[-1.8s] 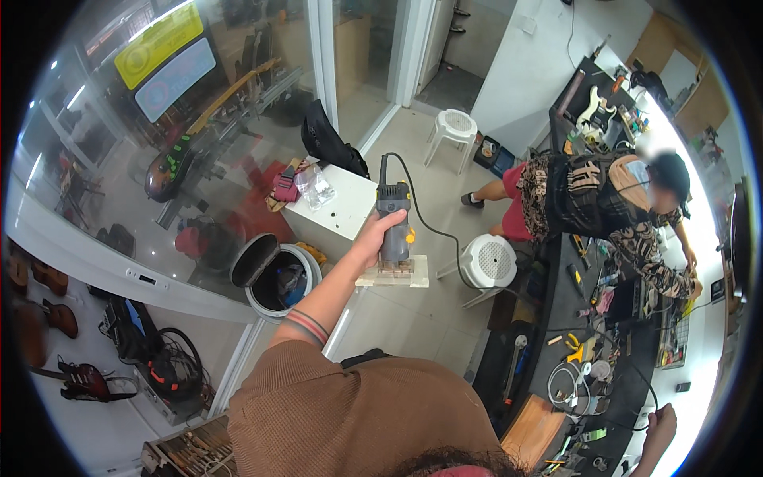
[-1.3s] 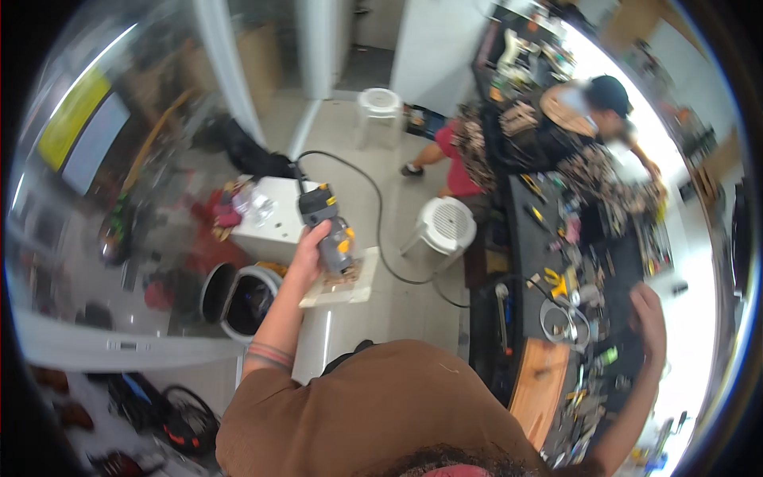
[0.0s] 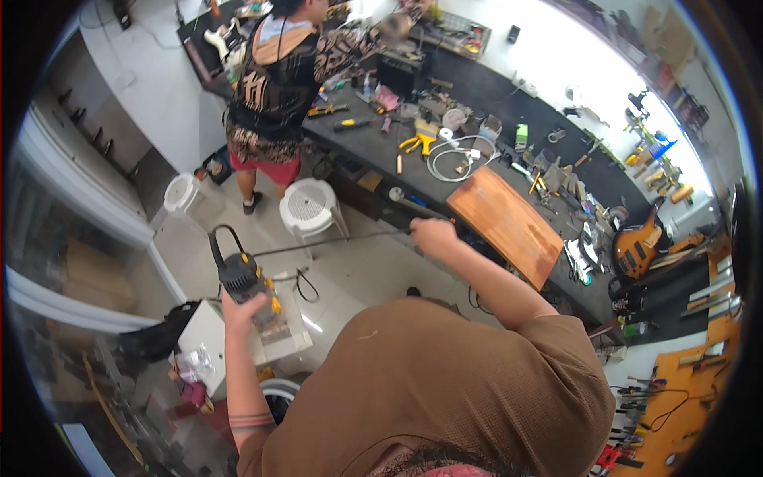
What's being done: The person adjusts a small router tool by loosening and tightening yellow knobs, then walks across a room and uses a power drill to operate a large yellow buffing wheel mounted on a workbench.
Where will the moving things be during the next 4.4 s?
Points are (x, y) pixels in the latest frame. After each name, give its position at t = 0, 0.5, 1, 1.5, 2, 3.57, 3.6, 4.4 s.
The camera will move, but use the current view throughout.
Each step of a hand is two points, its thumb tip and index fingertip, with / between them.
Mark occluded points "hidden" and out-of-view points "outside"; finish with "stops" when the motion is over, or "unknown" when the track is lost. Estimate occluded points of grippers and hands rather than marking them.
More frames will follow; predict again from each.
gray and yellow trim router: (247, 284) (238, 262) (274, 244) (304, 271) hidden (376, 347) (387, 351) (401, 354)
clear router base with plate and yellow knobs: (274, 328) (279, 287) (311, 271) hidden hidden hidden hidden hidden
black power cord with plug: (417, 229) (472, 116) (531, 101) (527, 78) (536, 83) stops
left hand: (264, 299)/(250, 264) (232, 253)/(239, 244) (278, 236)/(277, 239) (316, 274)/(309, 273) (303, 309)/(288, 307) (389, 343)/(382, 352) (400, 345)/(393, 355) (405, 342)/(394, 346)
right hand: (415, 234)/(417, 231) (493, 115)/(492, 113) (542, 104)/(535, 106) (534, 96)/(536, 105) (537, 105)/(542, 115) (545, 97)/(550, 107) stops

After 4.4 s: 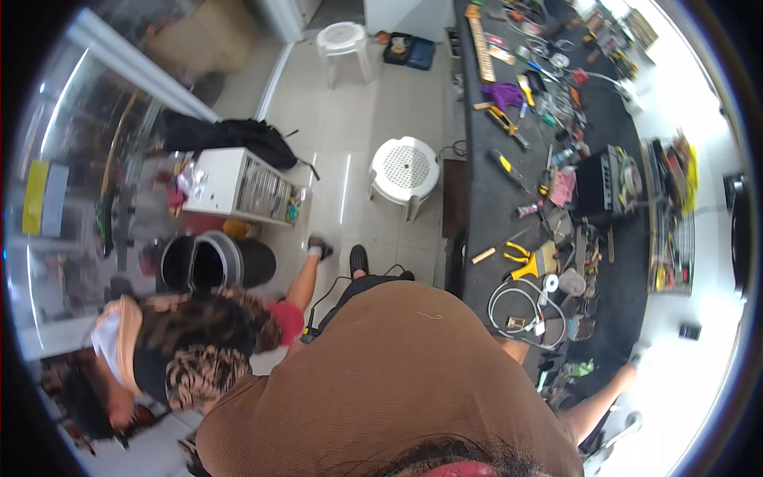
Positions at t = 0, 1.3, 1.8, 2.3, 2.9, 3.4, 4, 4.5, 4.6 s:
gray and yellow trim router: (308, 337) (363, 173) (355, 158) (354, 157) (361, 144) (366, 163) (372, 186) (437, 284) (444, 300)
clear router base with plate and yellow knobs: hidden (327, 132) (319, 116) (318, 115) (318, 130) (326, 162) (335, 199) (395, 295) (403, 309)
left hand: (319, 337)/(313, 328) (356, 177)/(369, 162) (346, 158)/(359, 145) (345, 158)/(360, 145) (350, 152)/(359, 136) (345, 163)/(354, 147) (374, 198)/(380, 188) (450, 293)/(445, 293) (458, 310)/(454, 309)
right hand: (636, 365)/(623, 375) (393, 192)/(388, 200) (386, 174)/(376, 183) (387, 163)/(376, 179) (407, 183)/(417, 193) (321, 388)/(385, 399) (342, 375)/(341, 370) (369, 382)/(367, 379) (395, 388)/(395, 385)

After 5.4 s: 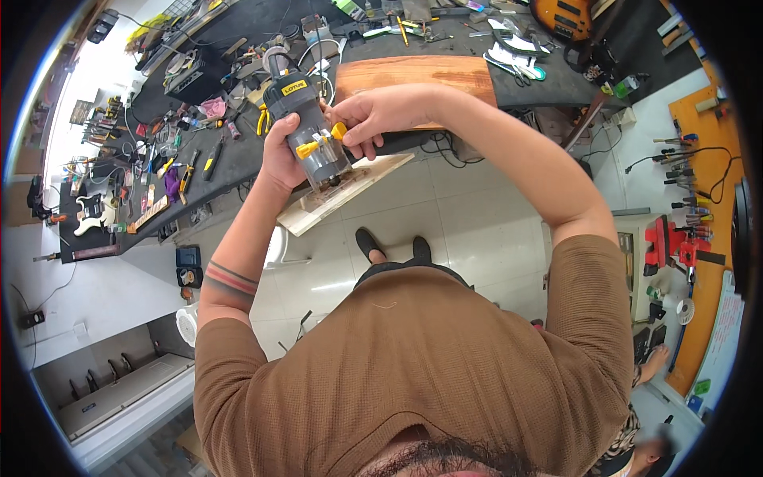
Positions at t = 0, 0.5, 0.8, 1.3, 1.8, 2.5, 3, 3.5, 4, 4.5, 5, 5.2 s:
gray and yellow trim router: (305, 129) (286, 155) (284, 175) (292, 186) (292, 180) (291, 182) (291, 183) (305, 185) (311, 182) (313, 163) (285, 121) (280, 103)
clear router base with plate and yellow knobs: (336, 185) (324, 219) (321, 245) (316, 250) (322, 238) (324, 240) (327, 240) (340, 237) (348, 239) (353, 224) (327, 169) (324, 140)
left hand: (293, 113)/(323, 106) (266, 142)/(309, 126) (269, 184)/(307, 148) (306, 183)/(312, 166) (297, 163)/(309, 161) (298, 165)/(306, 159) (293, 164)/(307, 163) (304, 162)/(314, 161) (308, 160)/(319, 158) (309, 139)/(323, 142) (272, 95)/(297, 102) (262, 77)/(280, 81)
right hand: (343, 140)/(334, 141) (332, 172)/(321, 165) (329, 203)/(336, 210) (327, 218)/(342, 228) (337, 194)/(342, 186) (325, 201)/(333, 190) (316, 195)/(329, 190) (339, 190)/(342, 182) (339, 193)/(350, 187) (347, 172)/(348, 163) (356, 107)/(347, 101) (385, 84)/(364, 88)

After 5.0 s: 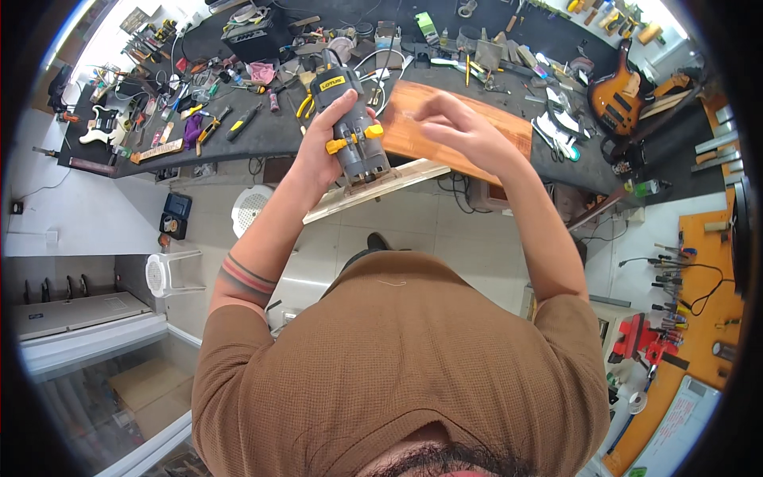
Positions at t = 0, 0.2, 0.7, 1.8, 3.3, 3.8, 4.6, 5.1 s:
gray and yellow trim router: (349, 120) (349, 100) (380, 72) (406, 63) (410, 72) stops
clear router base with plate and yellow knobs: (372, 182) (379, 154) (426, 106) (468, 95) (474, 107) (477, 104) (487, 107) (480, 113)
left hand: (348, 90)/(367, 107) (343, 68)/(356, 78) (370, 48)/(388, 58) (383, 41)/(400, 46) (366, 54)/(400, 48) (396, 56)/(408, 57) (384, 52)/(415, 61) (380, 53)/(412, 63)
right hand: (424, 137)/(416, 127) (457, 126)/(430, 118) (461, 77)/(458, 80) (501, 60)/(487, 68) (501, 73)/(492, 80) (508, 67)/(498, 75) (517, 70)/(505, 74) (512, 80)/(504, 86)

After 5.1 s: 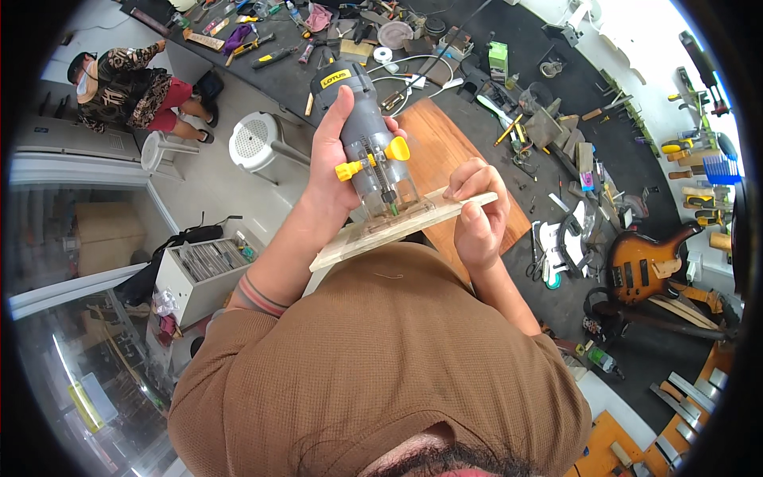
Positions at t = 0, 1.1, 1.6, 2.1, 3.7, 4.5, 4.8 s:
gray and yellow trim router: (360, 125) (349, 145) (330, 154) (326, 150) (338, 155) (342, 147) (330, 151)
clear router base with plate and yellow knobs: (396, 217) (374, 230) (360, 237) (365, 221) (385, 219) (368, 228) (362, 229)
left hand: (336, 88)/(379, 110) (355, 123)/(371, 129) (335, 138)/(353, 137) (328, 132)/(342, 134) (346, 148)/(356, 143) (346, 139)/(366, 144) (336, 144)/(352, 141)
right hand: (463, 206)/(463, 199) (391, 179)/(390, 164) (373, 174)/(385, 197) (408, 190)/(401, 174) (437, 189)/(441, 190) (388, 201)/(376, 172) (374, 192)/(373, 177)

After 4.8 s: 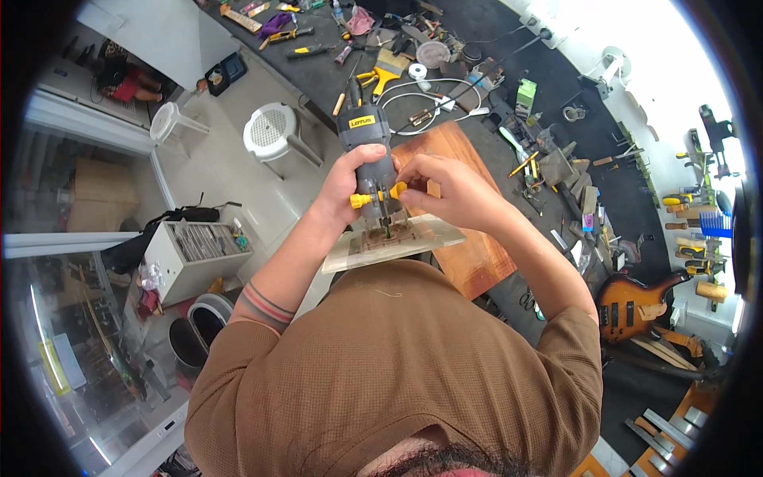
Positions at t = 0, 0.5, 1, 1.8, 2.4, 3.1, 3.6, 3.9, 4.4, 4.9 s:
gray and yellow trim router: (368, 154) (365, 156) (372, 153) (384, 134) (384, 124) (383, 139) (419, 146) (414, 131) (416, 126) (359, 61)
clear router base with plate and yellow knobs: (387, 235) (386, 233) (389, 230) (439, 192) (431, 192) (399, 215) (427, 219) (441, 202) (445, 199) (468, 225)
left hand: (377, 149)/(389, 149) (376, 144)/(388, 150) (382, 142)/(391, 148) (389, 120)/(407, 127) (384, 106)/(404, 120) (390, 126)/(398, 130) (429, 133)/(433, 143) (423, 114)/(431, 130) (428, 110)/(434, 125) (364, 35)/(376, 49)
right hand: (408, 201)/(409, 186) (411, 199)/(406, 190) (419, 177)/(418, 177) (489, 189)/(427, 173) (453, 196)/(434, 171) (432, 188)/(436, 193) (461, 204)/(462, 204) (488, 205)/(501, 189) (482, 198)/(457, 178) (497, 224)/(477, 211)

